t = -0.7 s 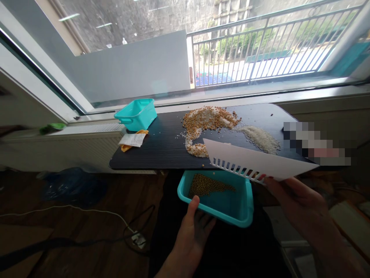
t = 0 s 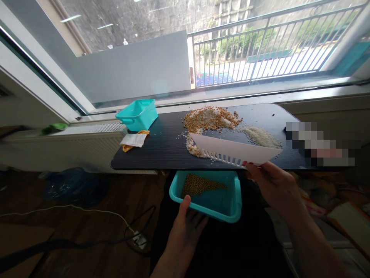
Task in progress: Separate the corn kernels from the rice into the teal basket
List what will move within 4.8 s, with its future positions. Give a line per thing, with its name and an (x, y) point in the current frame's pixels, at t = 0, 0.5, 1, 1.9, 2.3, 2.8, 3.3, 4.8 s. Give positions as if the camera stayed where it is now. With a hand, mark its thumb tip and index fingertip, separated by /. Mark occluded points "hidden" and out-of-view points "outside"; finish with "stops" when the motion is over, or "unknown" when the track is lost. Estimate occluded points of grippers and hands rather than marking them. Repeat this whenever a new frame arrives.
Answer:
white slotted plastic scraper: (232, 151) (237, 153) (241, 160) (227, 159) (244, 148) (240, 149) stops
teal basket with corn kernels: (207, 195) (212, 197) stops
right hand: (246, 166)/(242, 164) (250, 166)/(246, 164) (257, 175)/(250, 169) (243, 172)/(240, 171) (258, 162)/(256, 166) (252, 163)/(250, 166) stops

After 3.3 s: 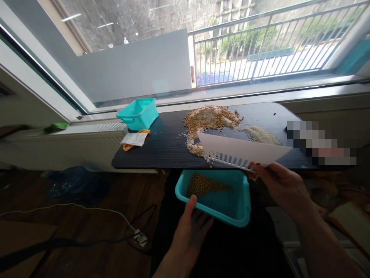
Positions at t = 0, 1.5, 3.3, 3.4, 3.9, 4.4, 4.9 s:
white slotted plastic scraper: (239, 151) (240, 150) (250, 148) (249, 150) (244, 154) (248, 146) (237, 145)
right hand: (252, 166)/(249, 166) (251, 164)/(248, 163) (264, 164)/(260, 162) (264, 165)/(261, 164) (259, 168)/(255, 165) (263, 160)/(258, 160) (249, 156)/(250, 161)

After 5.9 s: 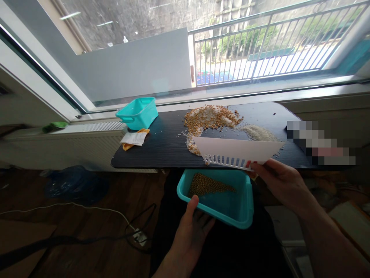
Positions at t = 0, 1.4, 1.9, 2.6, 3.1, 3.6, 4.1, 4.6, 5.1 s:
white slotted plastic scraper: (234, 153) (249, 141) (227, 144) (234, 145) (235, 149) (232, 154) (237, 154) (244, 150) (237, 157)
right hand: (250, 164)/(246, 164) (256, 160)/(255, 162) (239, 158)/(237, 158) (246, 160)/(245, 165) (248, 163)/(245, 164) (248, 164)/(246, 167) (251, 166)/(247, 165) (257, 165)/(254, 165) (252, 167)/(249, 168)

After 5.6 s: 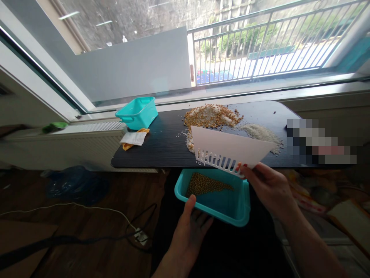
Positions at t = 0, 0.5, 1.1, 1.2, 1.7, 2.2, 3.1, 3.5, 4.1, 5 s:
white slotted plastic scraper: (228, 150) (248, 145) (236, 144) (240, 143) (238, 144) (236, 144) (231, 147) (234, 147) (231, 151) (236, 148)
right hand: (238, 166)/(236, 169) (257, 162)/(256, 164) (245, 160)/(245, 162) (247, 161)/(246, 162) (246, 160)/(246, 161) (245, 159)/(245, 161) (243, 161)/(241, 162) (247, 162)/(245, 163) (245, 167)/(242, 167) (248, 163)/(246, 164)

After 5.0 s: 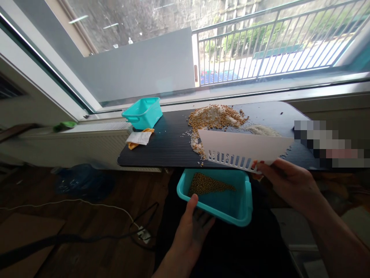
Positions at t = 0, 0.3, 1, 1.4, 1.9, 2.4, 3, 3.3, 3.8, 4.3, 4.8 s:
white slotted plastic scraper: (242, 149) (230, 150) (224, 155) (242, 143) (227, 147) (230, 147) (230, 147) (227, 150) (254, 143) (236, 141) (239, 146)
right hand: (254, 164)/(251, 166) (244, 162)/(243, 165) (236, 170)/(234, 171) (250, 160)/(250, 163) (240, 159)/(239, 162) (246, 159)/(244, 162) (243, 158)/(242, 160) (243, 162)/(241, 163) (268, 154)/(267, 160) (251, 152)/(256, 162) (253, 156)/(255, 164)

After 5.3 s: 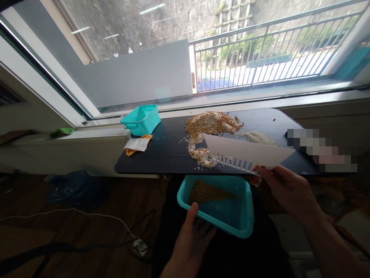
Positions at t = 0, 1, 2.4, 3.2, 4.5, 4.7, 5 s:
white slotted plastic scraper: (244, 154) (246, 155) (243, 155) (237, 159) (248, 153) (243, 154) (244, 157)
right hand: (256, 168)/(255, 171) (259, 171)/(255, 172) (254, 168)/(251, 165) (249, 171)/(246, 169) (257, 167)/(254, 166) stops

